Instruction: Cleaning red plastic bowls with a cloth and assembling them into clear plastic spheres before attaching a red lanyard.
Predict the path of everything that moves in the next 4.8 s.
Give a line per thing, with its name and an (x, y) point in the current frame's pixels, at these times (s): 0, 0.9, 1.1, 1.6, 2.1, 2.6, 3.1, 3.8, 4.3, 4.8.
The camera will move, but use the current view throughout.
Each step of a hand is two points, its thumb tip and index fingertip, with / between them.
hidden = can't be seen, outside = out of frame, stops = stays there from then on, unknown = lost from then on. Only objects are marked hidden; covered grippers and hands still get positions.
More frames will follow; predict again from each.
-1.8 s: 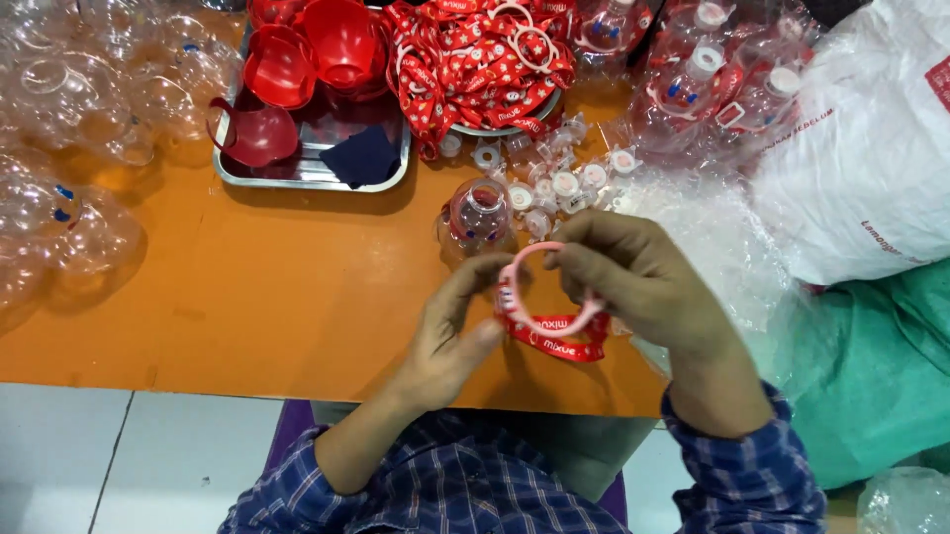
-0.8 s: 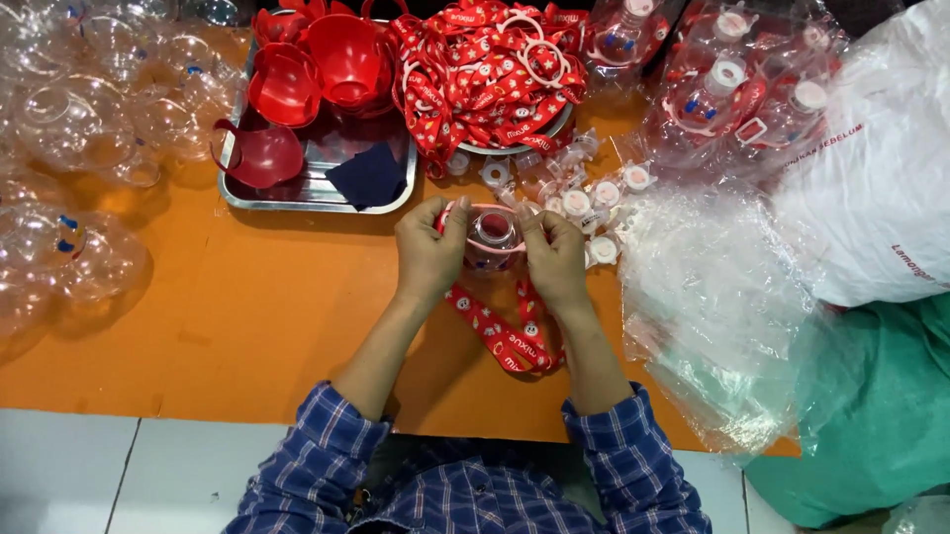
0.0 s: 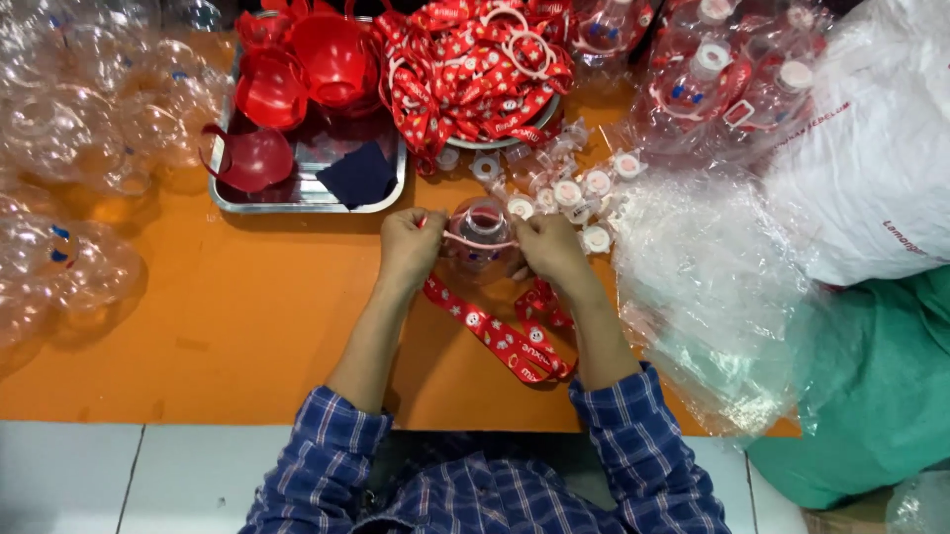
clear snowman-shaped plastic bottle with red cape: (481, 237) (481, 237) (481, 237) (481, 237) (491, 237) (498, 235) (494, 239) (488, 259) (484, 264) (488, 255)
red printed lanyard with pink ring: (508, 335) (510, 336) (509, 339) (505, 337) (499, 333) (496, 331) (526, 343) stops
left hand: (444, 213)/(451, 230) (444, 218)/(442, 249) (430, 211)/(439, 245) (433, 220)/(438, 237) (445, 220)/(441, 244) (455, 252)/(434, 225) (508, 281)/(478, 194) (499, 292)/(490, 224) (486, 300)/(488, 231) (497, 288)/(490, 221)
right hand: (510, 220)/(506, 249) (505, 225)/(502, 247) (527, 209)/(516, 236) (523, 216)/(523, 231) (462, 268)/(501, 200) (467, 280)/(512, 192) (574, 270)/(582, 227) (535, 242)/(554, 218) (553, 241)/(551, 228) (627, 190)/(648, 174)

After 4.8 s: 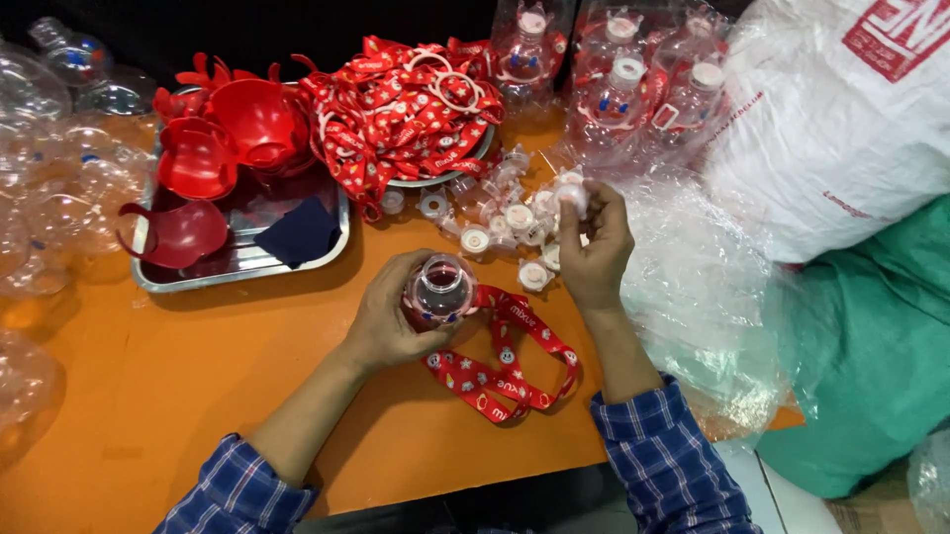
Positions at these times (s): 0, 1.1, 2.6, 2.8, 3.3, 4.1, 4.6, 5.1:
white crown-shaped bottle cap: (572, 194) hidden (496, 244) (453, 283) (455, 282) (442, 290) (444, 289) (450, 280)
left hand: (456, 326)/(436, 257) (453, 332)/(437, 262) (460, 342)/(441, 266) (465, 342)/(447, 268) (465, 341)/(448, 267) (470, 340)/(448, 269) (470, 340)/(448, 270) (470, 330)/(442, 267)
right hand: (570, 202)/(587, 183) (523, 241)/(538, 212) (495, 255)/(501, 214) (455, 305)/(444, 241) (442, 303)/(467, 262) (445, 318)/(427, 228) (440, 317)/(420, 228) (443, 308)/(439, 221)

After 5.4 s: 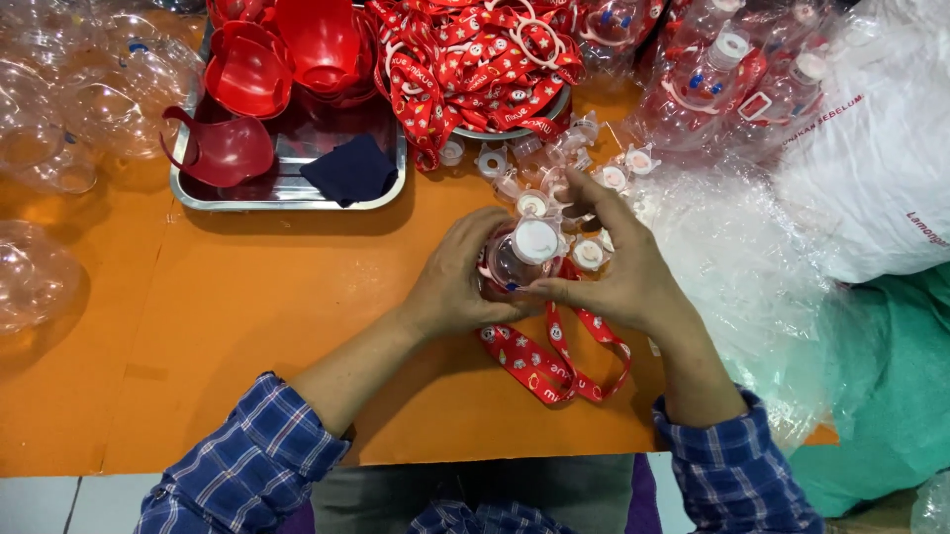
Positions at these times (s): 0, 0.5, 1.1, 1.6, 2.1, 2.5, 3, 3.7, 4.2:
clear snowman-shaped plastic bottle with red cape: (515, 261) (530, 254) (579, 236) (556, 242) (566, 251) (550, 249) stops
white crown-shaped bottle cap: (534, 240) (508, 179) hidden hidden hidden hidden hidden hidden hidden
left hand: (533, 312)/(511, 222) (519, 261)/(496, 205) (509, 285)/(520, 241) (514, 314)/(518, 264) (520, 309)/(514, 274) (520, 300)/(511, 273) (526, 304)/(536, 261) (509, 313)/(510, 253) (484, 296)/(498, 264)
right hand: (533, 290)/(567, 169) (522, 331)/(565, 192) (594, 239)/(554, 253) (573, 254)/(553, 249) (504, 321)/(608, 192) (494, 291)/(558, 208) (568, 314)/(662, 162) (586, 340)/(630, 184) (556, 280)/(566, 209)

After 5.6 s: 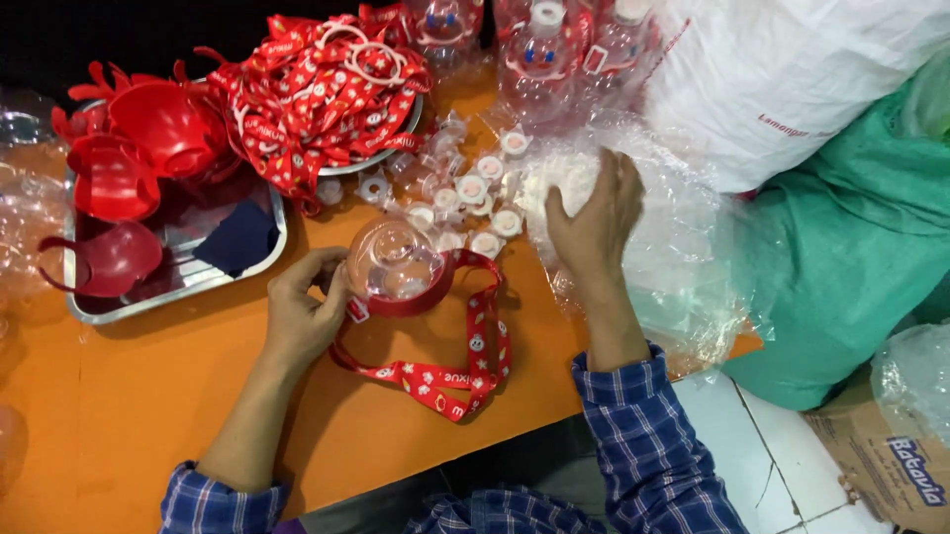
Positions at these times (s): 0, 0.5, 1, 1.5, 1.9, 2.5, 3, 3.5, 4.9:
clear plastic bag: (646, 245) (637, 234) (651, 236) (656, 247) (523, 379) (427, 430) (450, 441) (495, 434) (470, 526)
left hand: (346, 264)/(354, 255) (326, 258)/(338, 252) (248, 273)/(266, 261) (448, 331)/(445, 282) (534, 249)/(531, 255) (257, 335)/(279, 337) (322, 339)/(334, 356) (386, 353)/(377, 333) (390, 372)/(406, 370)
right hand: (549, 193)/(600, 153) (593, 195)/(603, 188) (643, 176)/(641, 160) (649, 200)/(600, 197) (553, 290)/(533, 309) (493, 256)/(475, 275) (491, 275)/(465, 276) (470, 298)/(446, 296) (460, 331)/(449, 350)

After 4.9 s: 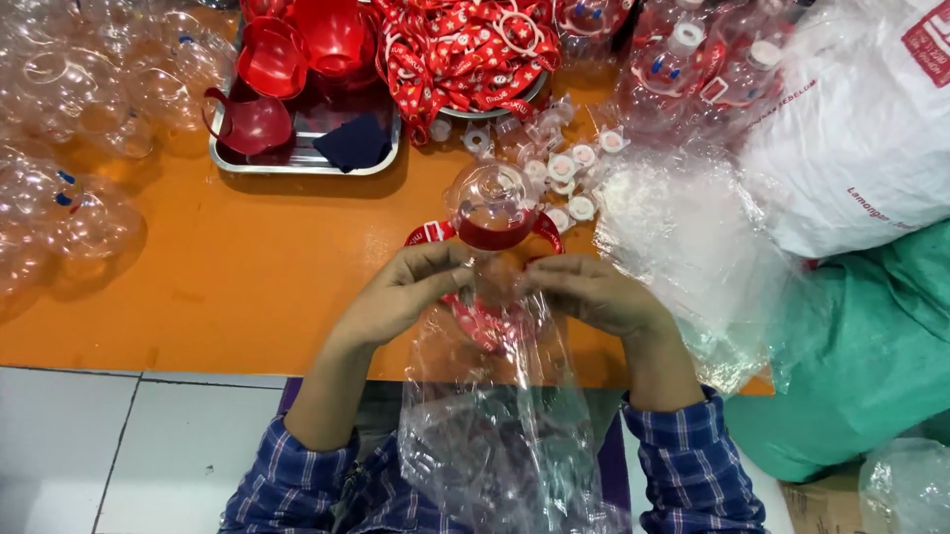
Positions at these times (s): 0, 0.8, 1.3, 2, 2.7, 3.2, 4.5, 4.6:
clear snowman-shaped plastic bottle with red cape: (494, 206) (494, 206) (494, 206) (487, 190) (485, 193) (490, 201) (476, 195) (466, 193)
red printed lanyard with pink ring: (487, 320) (487, 320) (487, 320) (487, 320) (487, 320) (487, 320) (493, 288) (493, 274)
clear plastic bag: (497, 403) (513, 218) (487, 203) (480, 190) (481, 194) (488, 199) (487, 204) (478, 198)
left hand: (469, 273)/(482, 277) (448, 178)/(452, 191) (452, 206)/(448, 195) (489, 242)/(478, 161) (485, 232)/(485, 168) (463, 277)/(446, 169) (443, 165)/(420, 170) (443, 173)/(424, 169)
right hand: (528, 268)/(513, 281) (526, 160)/(527, 179) (527, 196)/(519, 180) (512, 227)/(524, 168) (470, 249)/(481, 205) (494, 251)/(537, 162) (526, 168)/(493, 183) (546, 155)/(509, 179)

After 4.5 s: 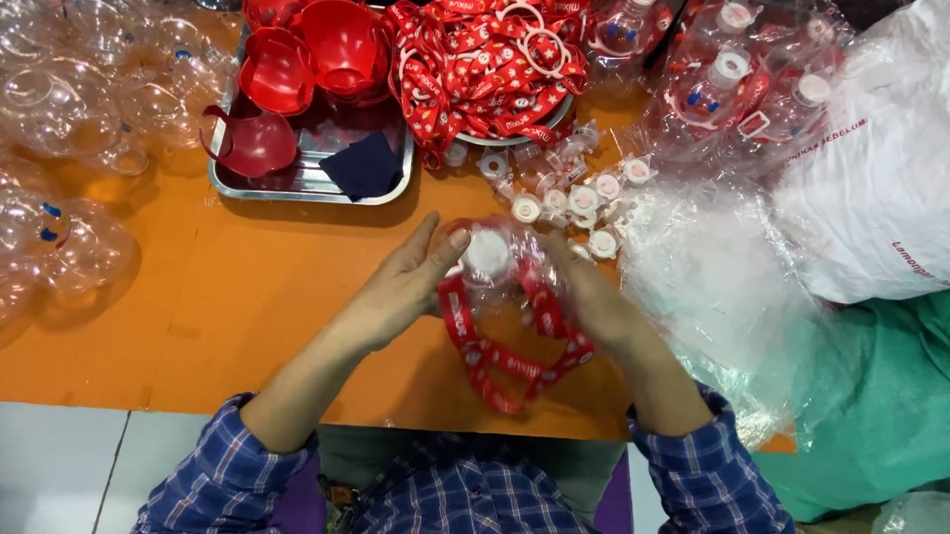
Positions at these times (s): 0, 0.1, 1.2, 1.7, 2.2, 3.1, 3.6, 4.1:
clear snowman-shaped plastic bottle with red cape: (494, 264) (483, 261) (487, 300) (477, 306) stops
red printed lanyard with pink ring: (509, 360) (509, 346) (494, 343) (494, 343) (496, 354) (463, 378) (477, 377) (497, 342)
white crown-shaped bottle cap: (485, 252) (479, 239) (488, 287) (478, 285) stops
clear plastic bag: (505, 267) (495, 260) (491, 293) (482, 287) (475, 306) stops
left hand: (459, 232)/(432, 216) (458, 238)/(435, 216) (458, 283)/(471, 248) (447, 259)/(432, 220) (485, 375)/(486, 347) (419, 364)/(447, 332) (389, 338)/(419, 289) (327, 321)/(341, 263)
right hand: (551, 238)/(511, 237) (573, 226)/(528, 233) (523, 300)/(544, 284) (490, 312)/(514, 259) (516, 359)/(535, 301) (566, 297)/(545, 284) (574, 351)/(576, 357) (632, 354)/(643, 295)

